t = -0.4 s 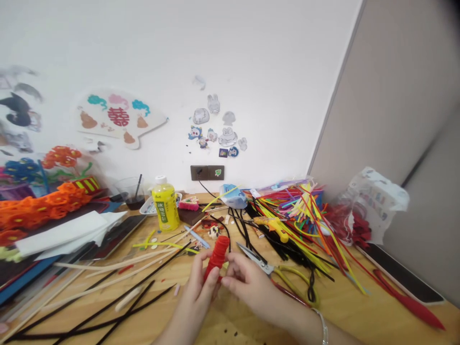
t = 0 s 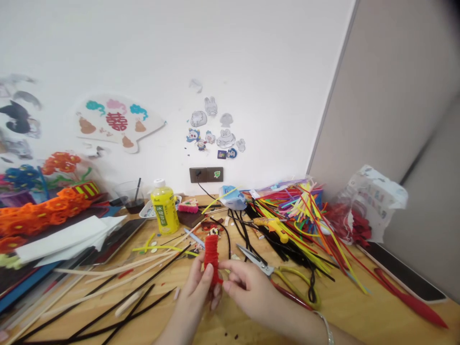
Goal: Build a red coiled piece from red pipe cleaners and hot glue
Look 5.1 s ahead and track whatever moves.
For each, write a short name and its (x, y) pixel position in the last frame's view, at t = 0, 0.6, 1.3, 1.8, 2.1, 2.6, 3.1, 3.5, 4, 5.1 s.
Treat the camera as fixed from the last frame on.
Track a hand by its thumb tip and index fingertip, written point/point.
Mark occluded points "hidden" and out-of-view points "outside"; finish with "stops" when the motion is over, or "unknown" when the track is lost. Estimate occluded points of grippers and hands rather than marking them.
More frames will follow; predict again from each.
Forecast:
red coiled pipe cleaner piece: (211, 259) (208, 263) (208, 266) (210, 269) (217, 270) (214, 262) (223, 260) (214, 266) (219, 261) (232, 280)
left hand: (214, 263)/(216, 262) (214, 262)/(217, 275) (211, 263)/(215, 283) (212, 276)/(227, 268) (211, 275)/(229, 257) (219, 274)/(225, 291) (227, 271)/(227, 264) (224, 268)/(223, 264) (223, 269)/(223, 258) (232, 285)/(235, 290)
right hand: (224, 285)/(211, 270) (221, 291)/(210, 286) (223, 280)/(223, 284) (217, 287)/(210, 272) (218, 287)/(210, 279) (222, 275)/(215, 267) (225, 276)/(219, 262) (223, 283)/(216, 263) (229, 271)/(222, 263) (235, 290)/(226, 261)

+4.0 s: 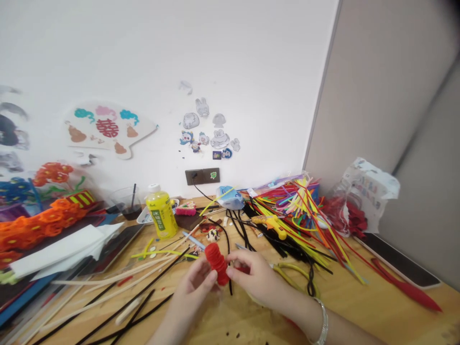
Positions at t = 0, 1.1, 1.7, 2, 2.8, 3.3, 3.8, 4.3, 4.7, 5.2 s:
red coiled pipe cleaner piece: (216, 263) (230, 281) (234, 287) (231, 290) (234, 289) (231, 288) (232, 284) (234, 286) (216, 270) (211, 264)
red pipe cleaner: hidden (229, 334) (224, 340) outside outside outside outside (210, 341) (212, 331) (214, 315)
left hand: (220, 270)/(221, 259) (229, 286)/(234, 291) (234, 296)/(233, 301) (233, 299)/(236, 298) (228, 301)/(233, 290) (227, 299)/(232, 289) (222, 294)/(229, 282) (222, 291)/(231, 287) (226, 279)/(227, 278) (219, 266)/(219, 260)
right hand: (227, 272)/(220, 264) (232, 291)/(224, 262) (231, 302)/(234, 285) (235, 296)/(234, 283) (233, 294)/(232, 283) (233, 288)/(227, 283) (231, 289)/(226, 279) (227, 291)/(224, 281) (225, 279)/(225, 262) (223, 286)/(215, 265)

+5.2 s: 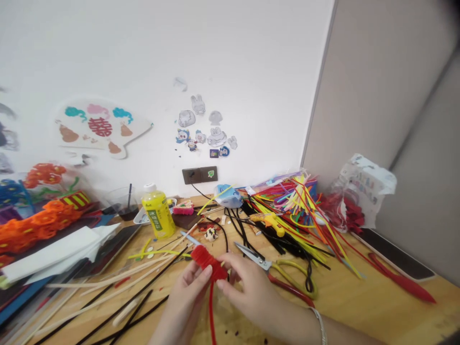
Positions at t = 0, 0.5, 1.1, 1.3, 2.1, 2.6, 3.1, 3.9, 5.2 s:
red coiled pipe cleaner piece: (208, 264) (217, 279) (217, 279) (217, 278) (222, 302) (218, 283) (219, 276) stops
red pipe cleaner: (212, 314) (258, 321) (229, 259) (232, 251) (260, 224) (243, 231) (220, 249) (220, 249) (256, 320)
left hand: (216, 265)/(217, 258) (226, 277)/(226, 275) (218, 269)/(221, 288) (219, 267)/(218, 288) (221, 284)/(218, 313) (218, 270)/(225, 280) (225, 276)/(223, 282) (221, 281)/(219, 277) (218, 287)/(220, 274)
right hand: (221, 284)/(213, 264) (227, 274)/(215, 273) (232, 262)/(220, 259) (238, 253)/(230, 256) (264, 225)/(259, 230) (247, 239)/(241, 226) (224, 284)/(218, 274) (222, 282)/(221, 274) (223, 271)/(222, 271)

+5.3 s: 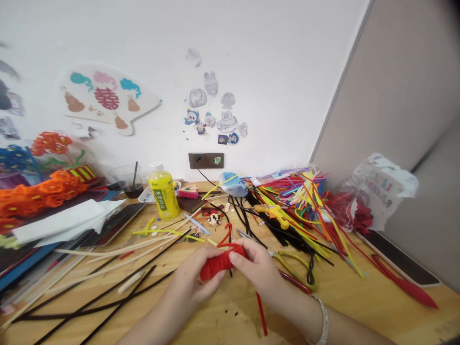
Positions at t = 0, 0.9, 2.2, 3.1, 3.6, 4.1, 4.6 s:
red coiled pipe cleaner piece: (220, 263) (223, 263) (208, 246) (212, 249) (226, 265) (224, 276) (227, 286)
red pipe cleaner: (260, 307) (260, 311) (226, 245) (261, 265) (261, 279) (262, 283) (264, 288)
left hand: (220, 270)/(225, 256) (223, 272)/(230, 264) (210, 242)/(215, 240) (217, 245)/(220, 247) (228, 258)/(231, 268) (230, 283)/(231, 284) (227, 297)/(228, 304)
right hand: (228, 254)/(226, 255) (226, 256)/(226, 259) (232, 240)/(224, 246) (244, 230)/(243, 237) (234, 252)/(230, 254) (232, 264)/(228, 268) (229, 276)/(231, 277)

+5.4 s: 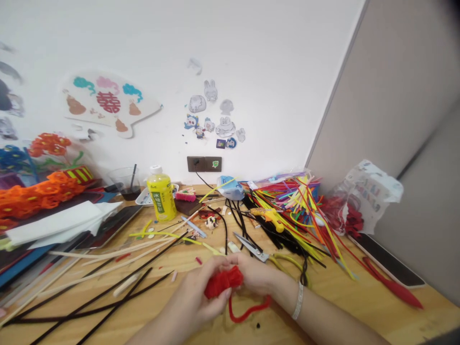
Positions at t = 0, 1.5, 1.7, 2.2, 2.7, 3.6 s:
red coiled pipe cleaner piece: (224, 282) (214, 263) (208, 252) (212, 261) (226, 285) (205, 253)
red pipe cleaner: (249, 312) (260, 291) (231, 216) (233, 233) (229, 245) (235, 273)
left hand: (228, 288)/(233, 272) (217, 268)/(216, 265) (217, 254)/(209, 258) (225, 261)/(215, 269) (232, 295)/(235, 277) (208, 258)/(214, 251)
right hand: (217, 273)/(223, 277) (217, 271)/(216, 263) (222, 267)/(218, 248) (220, 282)/(218, 271) (218, 279)/(222, 270) (225, 269)/(225, 275)

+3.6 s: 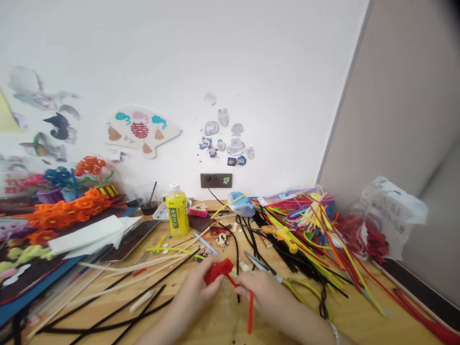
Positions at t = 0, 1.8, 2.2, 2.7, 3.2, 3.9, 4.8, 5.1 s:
red coiled pipe cleaner piece: (218, 271) (225, 284) (226, 294) (233, 300) (223, 276) (226, 292) (228, 286) (226, 284)
red pipe cleaner: (249, 295) (253, 285) (247, 285) (241, 266) (233, 277) (239, 279) hidden hidden
right hand: (238, 291)/(238, 297) (242, 284)/(238, 288) (236, 287)/(233, 295) (234, 280)/(238, 279) (235, 279)/(240, 290) (233, 287)/(238, 287) (236, 288)/(234, 284) (236, 286)/(233, 282)

